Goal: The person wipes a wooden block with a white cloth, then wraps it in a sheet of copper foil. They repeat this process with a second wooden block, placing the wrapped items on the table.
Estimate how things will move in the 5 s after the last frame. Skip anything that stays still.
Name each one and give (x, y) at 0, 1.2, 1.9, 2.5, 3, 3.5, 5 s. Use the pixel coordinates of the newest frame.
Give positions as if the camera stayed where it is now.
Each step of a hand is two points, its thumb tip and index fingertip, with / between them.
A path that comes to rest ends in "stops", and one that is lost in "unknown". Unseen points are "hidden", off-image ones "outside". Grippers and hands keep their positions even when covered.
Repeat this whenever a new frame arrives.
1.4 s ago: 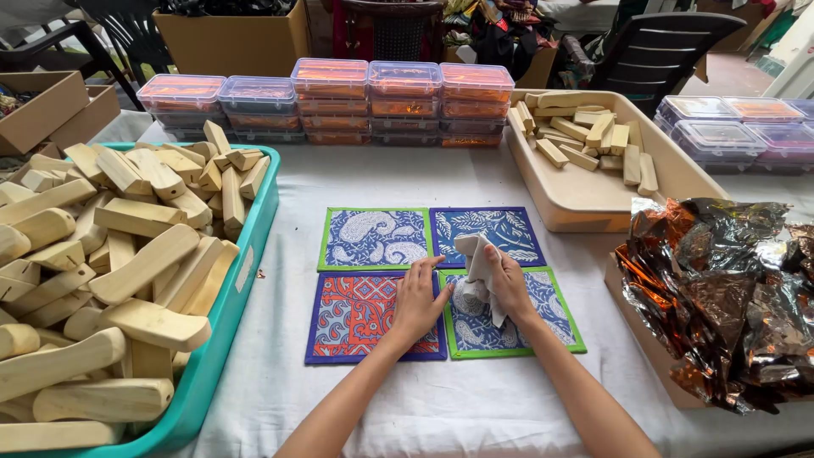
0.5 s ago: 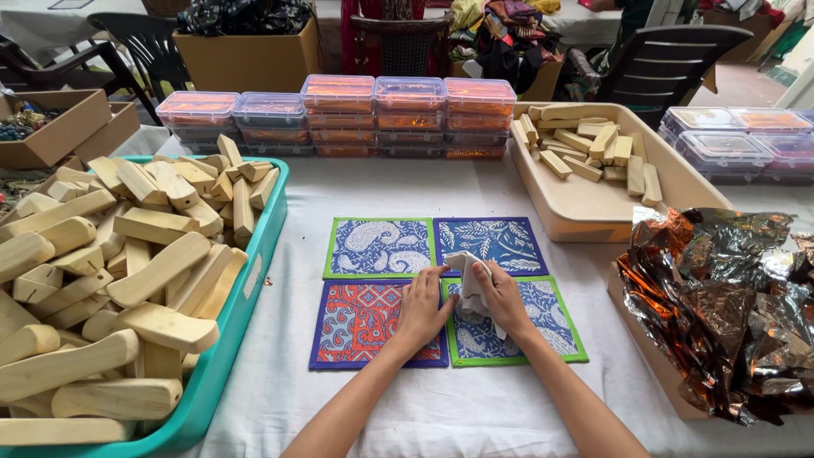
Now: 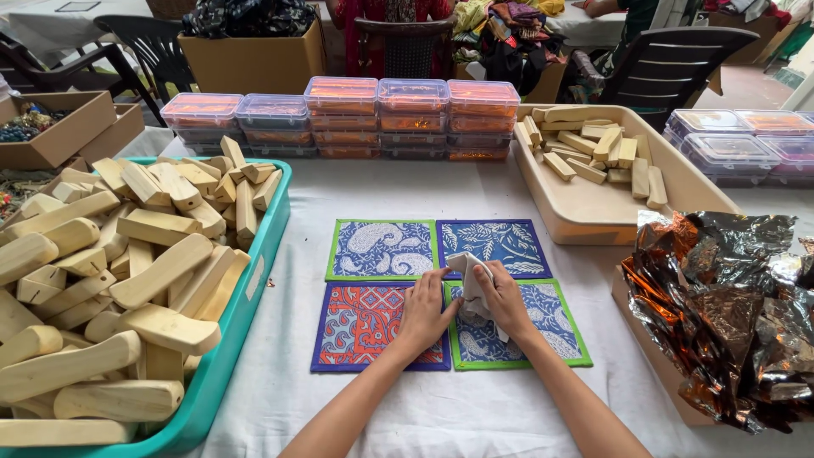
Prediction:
white cloth: (473, 290) (469, 293) (463, 293) (458, 300) (460, 300) stops
left hand: (460, 301)/(445, 268) (453, 287)/(441, 264) (463, 328)/(463, 300) (454, 332)/(461, 313) (461, 339)/(464, 315) (466, 347)/(464, 317) (467, 344)/(467, 327)
right hand: (476, 268)/(472, 270) (484, 263)/(508, 236) (574, 193)/(601, 165) (598, 225)/(619, 214) (512, 187)/(535, 178) (530, 177)/(537, 174) (551, 152)/(566, 131)

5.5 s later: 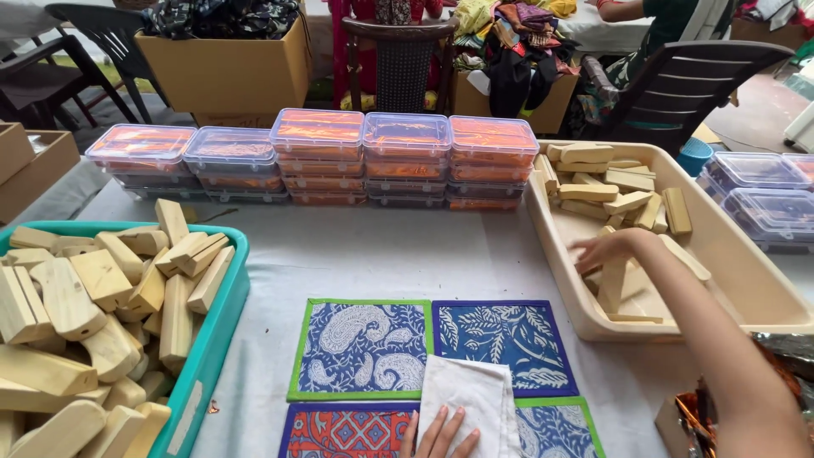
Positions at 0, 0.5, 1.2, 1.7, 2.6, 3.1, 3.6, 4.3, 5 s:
white cloth: (468, 401) (469, 409) (472, 414) (473, 419) (474, 431) (403, 380) (473, 408) (488, 424) (493, 402)
pale wooden block: hidden hidden (620, 291) (617, 282) (466, 360) (478, 382) (469, 381) (457, 379) (459, 376)
pale wooden block: hidden hidden (622, 325) (615, 322) outside outside stops
left hand: (470, 452)/(471, 428) outside/(473, 425) outside/(475, 424) outside/(477, 429) (447, 419)/(436, 390) (382, 356)/(368, 333) (450, 401)/(432, 354) (423, 381)/(415, 352) (423, 379)/(419, 355)
right hand: (573, 272)/(564, 238) (634, 276)/(637, 267) (609, 308)/(597, 290) (615, 307)/(615, 285) (430, 371)/(450, 341) (454, 378)/(458, 352) (485, 375)/(482, 340) (462, 398)/(467, 369) (465, 393)/(458, 370)

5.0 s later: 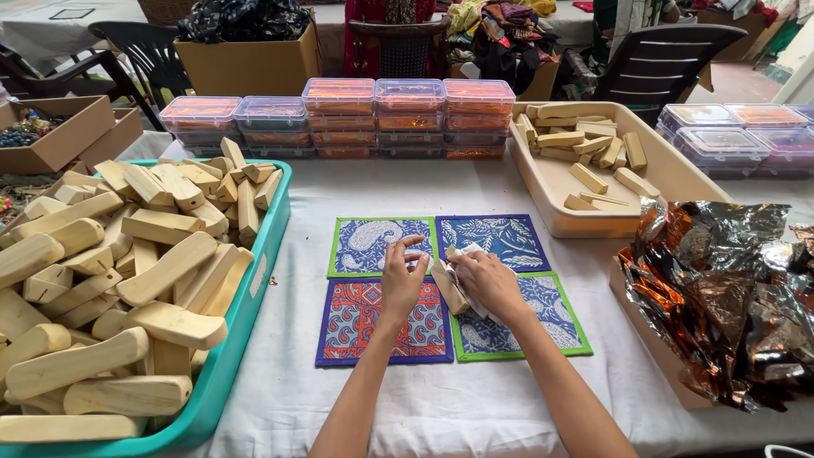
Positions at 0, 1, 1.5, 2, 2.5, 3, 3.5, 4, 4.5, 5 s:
white cloth: (481, 277) (475, 285) (477, 246) (456, 282) (478, 247) (458, 284) (469, 246) (450, 275) (487, 248) (451, 277)
pale wooden block: (454, 260) (454, 265) (492, 270) (437, 246) (491, 275) (436, 253) (485, 266) (437, 238) (498, 273) (438, 240)
left hand: (426, 256)/(422, 239) (454, 268)/(450, 252) (485, 300)/(487, 282) (458, 274)/(412, 220) (483, 307)/(481, 271) (449, 270)/(420, 224) (484, 302)/(473, 251) (461, 277)/(396, 223) (485, 298)/(485, 264) (460, 275)/(413, 230)
right hand: (459, 271)/(453, 256) (469, 244)/(462, 248) (511, 231)/(493, 228) (460, 244)/(448, 236) (514, 228)/(503, 224) (458, 247)/(444, 251) (510, 228)/(494, 231) (453, 247)/(447, 230) (517, 227)/(506, 226) (456, 248)/(447, 238)

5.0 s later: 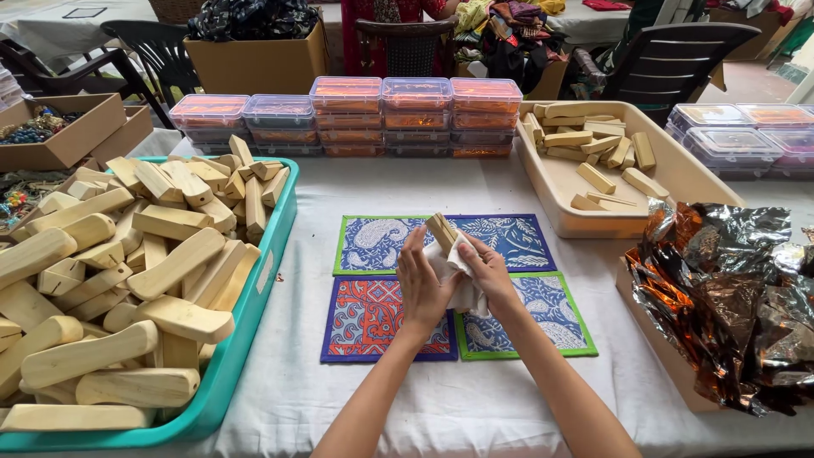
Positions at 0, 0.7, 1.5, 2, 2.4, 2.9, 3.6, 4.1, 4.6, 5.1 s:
white cloth: (458, 274) (484, 256) (464, 264) (469, 277) (464, 282) (495, 243) (458, 257) (457, 265) (458, 272) (457, 277)
pale wooden block: (445, 237) (441, 257) (448, 254) (450, 256) (437, 252) (496, 266) (470, 260) (467, 265) (452, 257) (439, 240)
left hand: (467, 272)/(421, 226) (471, 281)/(424, 231) (485, 302)/(448, 238) (475, 290)/(432, 231) (459, 281)/(429, 223) (478, 283)/(468, 259) (475, 306)/(451, 232) (482, 309)/(455, 233) (472, 294)/(443, 229) (464, 278)/(417, 225)
right hand: (463, 245)/(454, 235) (497, 230)/(488, 232) (457, 252)/(451, 235) (459, 249)/(449, 247) (452, 263)/(443, 241) (517, 226)/(511, 226) (487, 235)/(471, 236) (474, 239)/(459, 247) (469, 240)/(455, 222) (457, 254)/(446, 238)

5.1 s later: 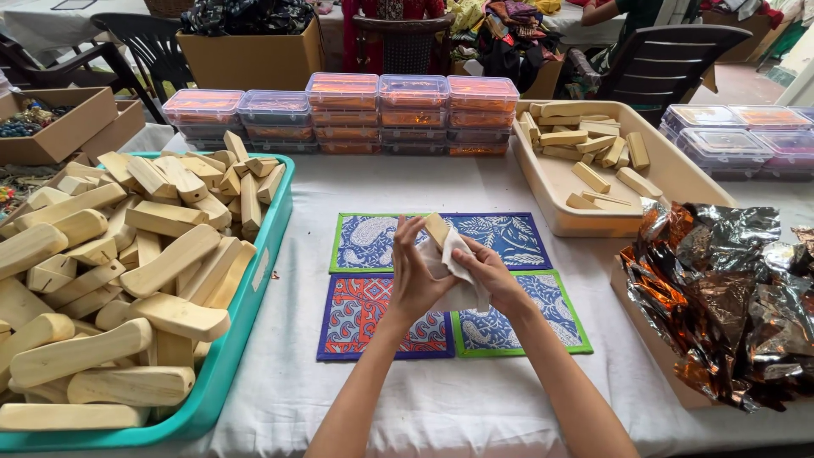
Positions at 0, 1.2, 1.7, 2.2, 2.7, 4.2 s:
white cloth: (458, 272) (466, 243) (457, 250) (486, 247) (582, 246) (596, 259)
pale wooden block: (440, 235) (489, 270) (471, 265) (451, 256) (416, 243) (433, 254)
pale wooden block: hidden hidden hidden (457, 276) (457, 276) (448, 254)
left hand: (465, 273)/(420, 220) (501, 308)/(477, 243) (482, 297)/(437, 225) (479, 286)/(434, 227) (424, 242)/(391, 226) (441, 255)/(428, 240)
right hand: (458, 250)/(447, 234) (491, 235)/(476, 238) (472, 239)/(460, 234) (507, 233)/(513, 223) (548, 237)/(589, 224) (448, 264)/(453, 241)

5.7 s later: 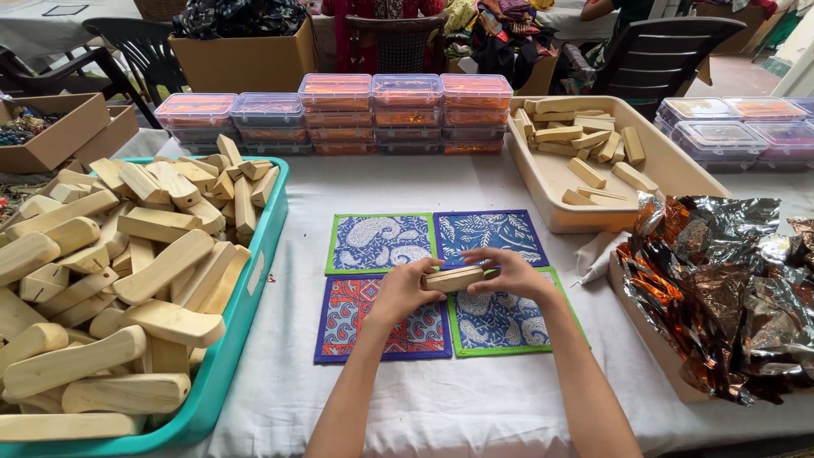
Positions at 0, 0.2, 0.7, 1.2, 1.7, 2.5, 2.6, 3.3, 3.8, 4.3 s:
left hand: (445, 300)/(443, 264) (444, 304)/(442, 265) (437, 294)/(435, 269) (435, 294)/(435, 268) (435, 297)/(434, 271) (437, 291)/(436, 258) (438, 292)/(436, 254) (446, 270)/(433, 241) (433, 256)/(434, 244) (436, 261)/(436, 248)
right hand: (470, 292)/(461, 256) (472, 295)/(461, 269) (473, 294)/(463, 267) (476, 294)/(469, 267) (475, 297)/(467, 270) (477, 293)/(471, 266) (476, 292)/(471, 265) (480, 250)/(490, 221) (691, 164)/(721, 147) (720, 273)/(730, 266)

